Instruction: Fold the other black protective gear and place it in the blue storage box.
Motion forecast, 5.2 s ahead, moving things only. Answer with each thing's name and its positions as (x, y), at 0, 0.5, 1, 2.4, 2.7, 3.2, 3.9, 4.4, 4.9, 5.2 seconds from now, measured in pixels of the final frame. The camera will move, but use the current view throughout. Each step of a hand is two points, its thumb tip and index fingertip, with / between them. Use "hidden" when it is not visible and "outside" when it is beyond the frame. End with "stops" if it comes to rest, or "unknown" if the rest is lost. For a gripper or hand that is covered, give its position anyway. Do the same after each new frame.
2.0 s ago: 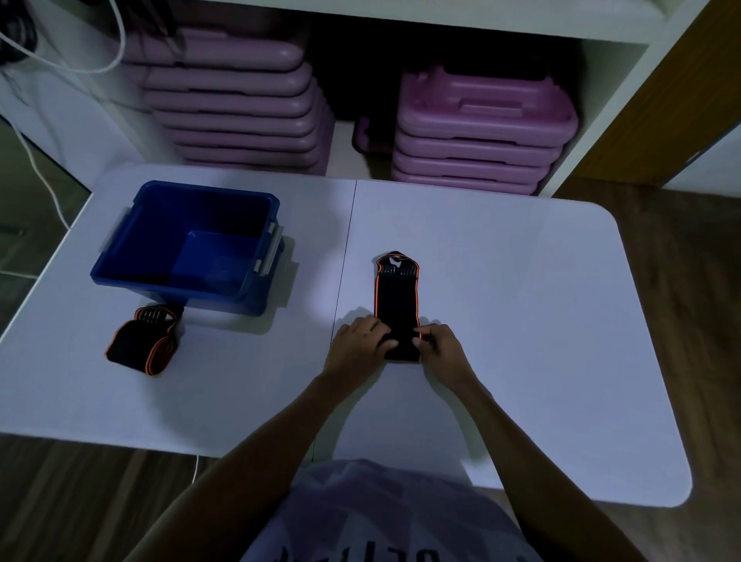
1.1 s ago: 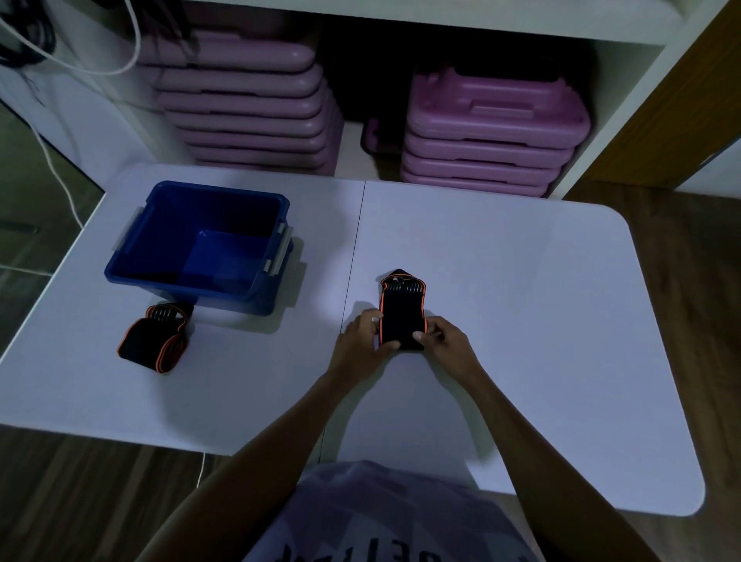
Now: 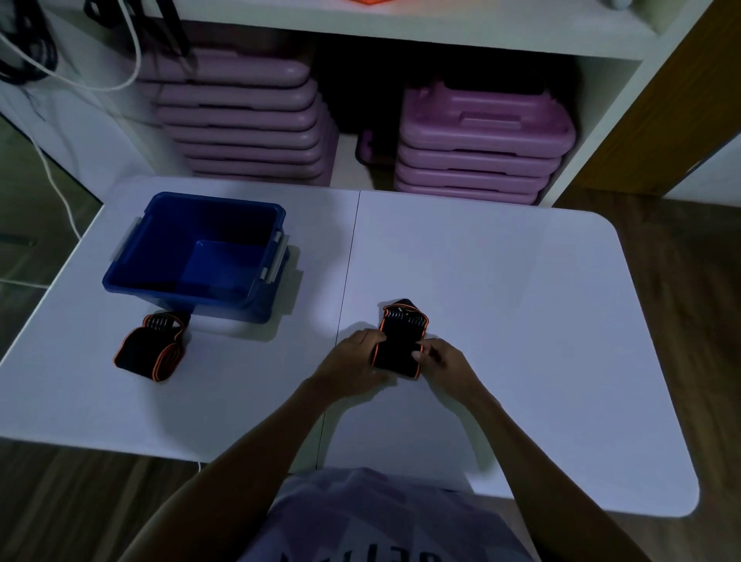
black wrap with orange trim: (401, 341) (400, 332) (396, 330) (185, 233) (185, 230) (184, 228) (192, 236) stops
black wrap with orange trim: (152, 348) (152, 348) (152, 348) (152, 348) (152, 348) (152, 348) (152, 348) (162, 346) (125, 258) (166, 248)
left hand: (392, 371)/(384, 341) (391, 340)/(375, 348) (389, 324)/(383, 327) (162, 280)/(109, 258) (162, 281)/(109, 257) (160, 276)/(109, 258) (97, 349)/(99, 340) (136, 356)/(128, 357) (59, 294)/(66, 290) (112, 286)/(123, 276)
right hand: (414, 352)/(417, 357) (413, 353)/(415, 345) (408, 339)/(408, 329) (168, 245)/(177, 227) (172, 243)/(180, 222) (180, 239)/(182, 221) (122, 275)/(112, 267) (149, 366)/(176, 357) (102, 280)/(116, 258) (146, 262)/(160, 242)

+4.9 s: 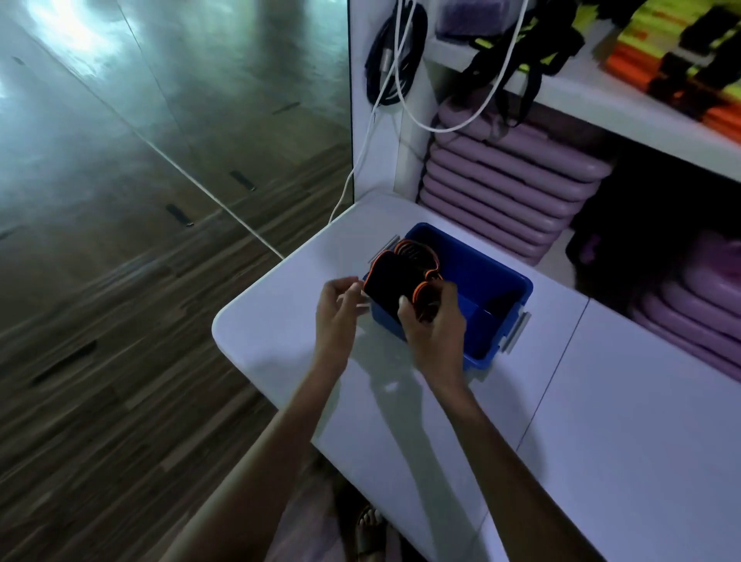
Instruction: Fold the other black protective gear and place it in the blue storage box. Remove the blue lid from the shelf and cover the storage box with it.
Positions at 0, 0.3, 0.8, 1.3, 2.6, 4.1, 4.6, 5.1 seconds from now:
blue lid with black handle: hidden hidden hidden hidden hidden (541, 271) (451, 299) (445, 285)
left hand: (357, 287)/(360, 285) (370, 289)/(376, 283) (372, 287)/(375, 268) (368, 282)/(378, 271) unknown
right hand: (404, 299)/(421, 285) (412, 286)/(426, 274) (386, 299)/(387, 291) (393, 298)/(395, 286) unknown

